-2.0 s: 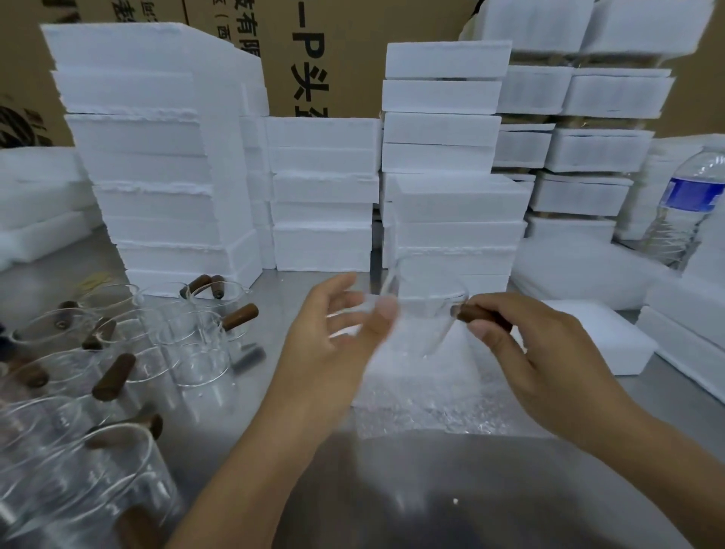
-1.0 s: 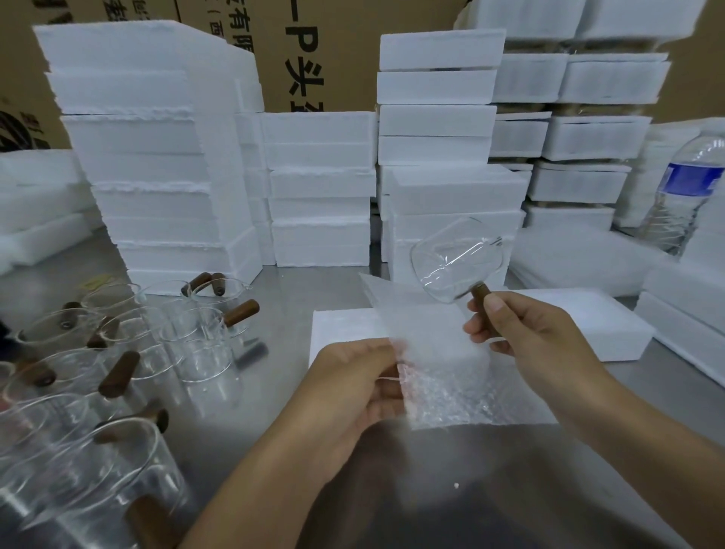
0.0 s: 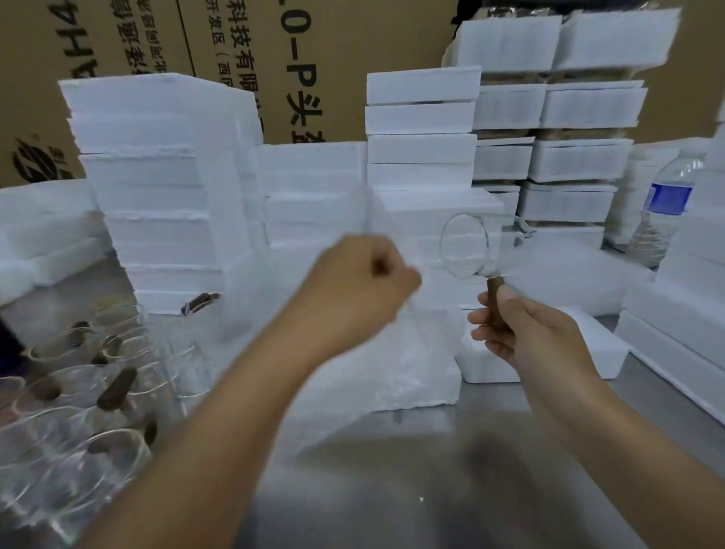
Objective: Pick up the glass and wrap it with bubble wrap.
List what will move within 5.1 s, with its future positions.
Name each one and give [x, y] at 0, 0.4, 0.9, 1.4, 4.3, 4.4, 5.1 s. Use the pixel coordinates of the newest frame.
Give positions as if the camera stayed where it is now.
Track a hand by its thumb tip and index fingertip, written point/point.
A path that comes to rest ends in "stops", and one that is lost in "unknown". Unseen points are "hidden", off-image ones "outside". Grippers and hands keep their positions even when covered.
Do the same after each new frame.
glass cup with wooden handle: [485, 246] [440, 273] [434, 296] [422, 314] [362, 312] [347, 301] [399, 332]
bubble wrap sheet: [340, 340] [330, 402] [328, 368] [353, 358] [421, 300] [399, 275] [435, 294]
left hand: [413, 264]/[402, 283] [401, 320]/[398, 342] [400, 310]/[401, 328] [431, 321]/[429, 330] [343, 293]/[371, 287] [322, 289]/[353, 280] [391, 318]/[404, 303]
right hand: [498, 287]/[474, 301] [472, 296]/[453, 326] [474, 307]/[471, 336] [460, 322]/[454, 342] [533, 254]/[515, 263] [553, 238]/[528, 260] [513, 276]/[488, 311]

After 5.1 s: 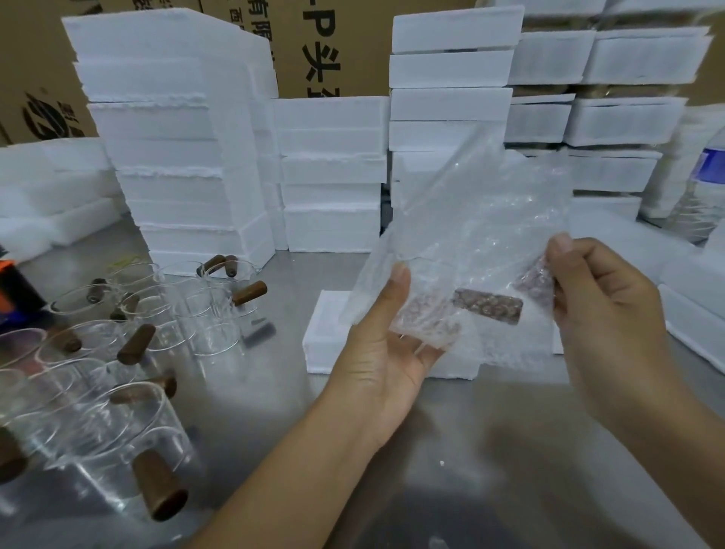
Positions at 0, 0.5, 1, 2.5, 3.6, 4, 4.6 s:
glass cup with wooden handle: [428, 294] [428, 294] [447, 302] [451, 324] [481, 294] [575, 269] [517, 310]
bubble wrap sheet: [470, 255] [456, 249] [477, 262] [453, 322] [485, 294] [580, 269] [521, 309]
white foam box base: [608, 317] [608, 317] [608, 317] [608, 317] [608, 317] [590, 327] [589, 364]
left hand: [422, 277]/[433, 265] [409, 263]/[419, 257] [508, 343]/[459, 247] [501, 367]/[452, 272] [518, 353]/[430, 245] [528, 340]/[544, 306] [495, 377]/[526, 360]
right hand: [560, 237]/[527, 275] [487, 283]/[461, 269] [497, 271]/[487, 283] [493, 286]/[453, 312] [533, 260]/[519, 261] [643, 231]/[637, 245] [566, 262]/[563, 278]

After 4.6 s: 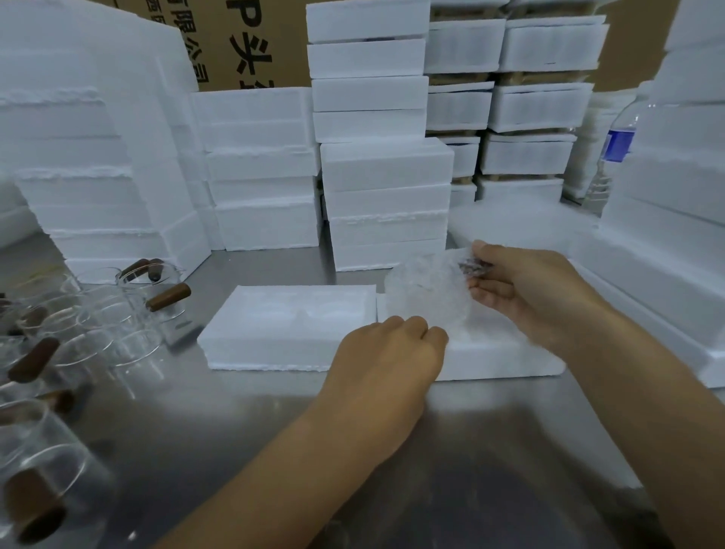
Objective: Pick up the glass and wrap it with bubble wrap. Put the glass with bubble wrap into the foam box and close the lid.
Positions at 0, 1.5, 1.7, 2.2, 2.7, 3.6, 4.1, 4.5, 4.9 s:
glass cup with wooden handle: [428, 292] [421, 306] [421, 306] hidden hidden hidden hidden hidden hidden
bubble wrap sheet: [432, 291] [427, 305] [427, 305] hidden hidden hidden hidden hidden hidden
white foam box lid: [291, 325] [300, 306] [276, 265] [382, 274] [404, 285] [405, 292] [407, 296] stops
white foam box base: [476, 337] [463, 339] [449, 340] [403, 357] [403, 357] [376, 359] [381, 357] [385, 359] [388, 359]
left hand: [407, 359]/[436, 340] [244, 292]/[195, 281] [224, 241]/[145, 220] [393, 313]/[375, 261] [280, 260]/[254, 245] [291, 280]/[301, 286] [294, 284]/[296, 299] [296, 282]/[300, 292] [301, 285]/[307, 290]
right hand: [469, 243]/[467, 258] [497, 285]/[487, 274] [482, 280]/[476, 277] [467, 228]/[425, 258] [437, 256]/[424, 265] [440, 256]/[429, 268] [432, 261]/[419, 269] [430, 264]/[413, 273] [430, 267]/[411, 274]

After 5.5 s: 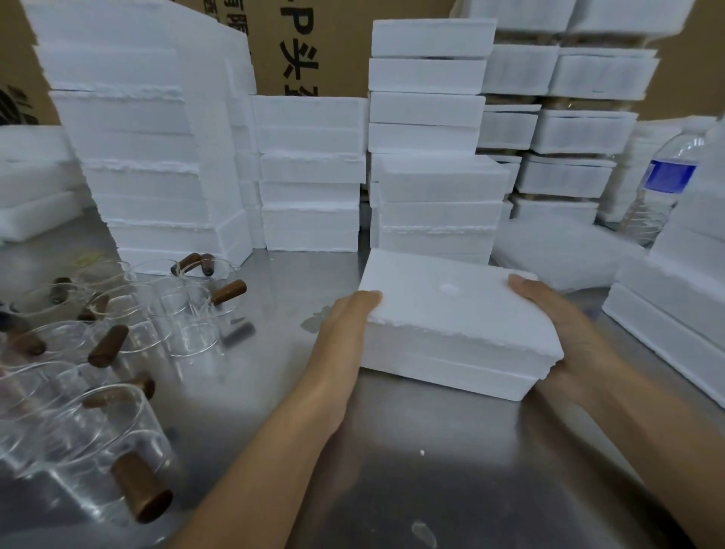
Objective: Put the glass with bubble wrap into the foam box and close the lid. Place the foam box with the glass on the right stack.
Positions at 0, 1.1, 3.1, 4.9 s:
white foam box lid: [458, 308] [436, 261] [456, 110] [456, 110]
white foam box base: [447, 367] [427, 285] [451, 151] [451, 151]
left hand: [389, 289]/[390, 297] [404, 275]/[357, 262] unknown
right hand: [505, 281]/[484, 284] [471, 255]/[459, 254] unknown

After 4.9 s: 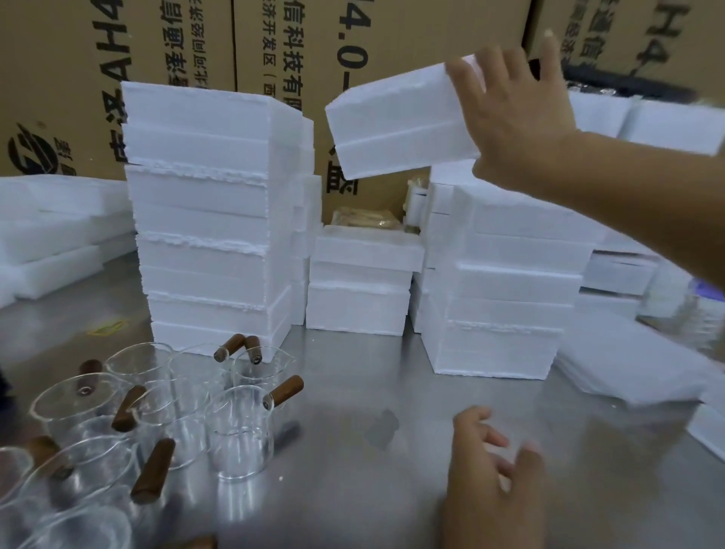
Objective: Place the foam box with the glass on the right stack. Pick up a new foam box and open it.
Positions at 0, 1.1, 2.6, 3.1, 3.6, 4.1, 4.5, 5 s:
white foam box lid: hidden [558, 397] [638, 444] stops
white foam box base: hidden [588, 472] [473, 443] stops
glass cup with wooden handle: [240, 430] [240, 430] [240, 430] [256, 403] [273, 376] [480, 377] [482, 419] [486, 422]

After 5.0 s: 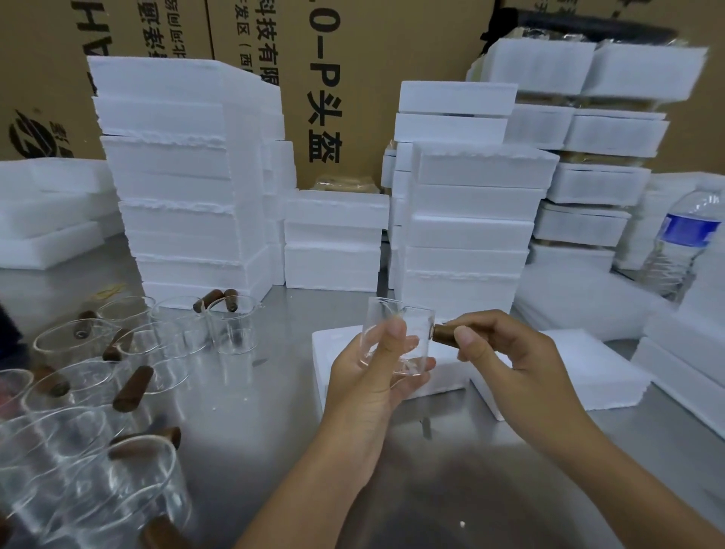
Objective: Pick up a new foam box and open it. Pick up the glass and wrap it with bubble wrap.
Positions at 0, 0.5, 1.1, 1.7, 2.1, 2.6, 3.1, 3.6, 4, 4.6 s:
glass cup with wooden handle: [399, 336] [407, 346] [399, 341] [403, 341] [385, 327] [367, 313] [391, 334] [447, 315] [587, 267] [559, 265]
bubble wrap sheet: hidden hidden [573, 291] [569, 293] [626, 206] [494, 378] [460, 415] [460, 415] [439, 398] [409, 396]
left hand: [407, 327]/[413, 319] [435, 334]/[409, 325] [416, 337]/[398, 325] [431, 342]/[402, 325] [397, 325]/[396, 325] [366, 308]/[391, 300] [424, 326]/[389, 310] [490, 374]/[410, 307] [512, 425]/[500, 401] [467, 414]/[454, 429]
right hand: [458, 331]/[443, 334] [490, 325]/[468, 327] [573, 290]/[580, 272] [582, 290]/[594, 296] [620, 145]/[618, 156] [405, 400]/[402, 406] [529, 328]/[484, 327] [501, 339]/[486, 353] [586, 317]/[560, 320] [569, 317]/[541, 321]

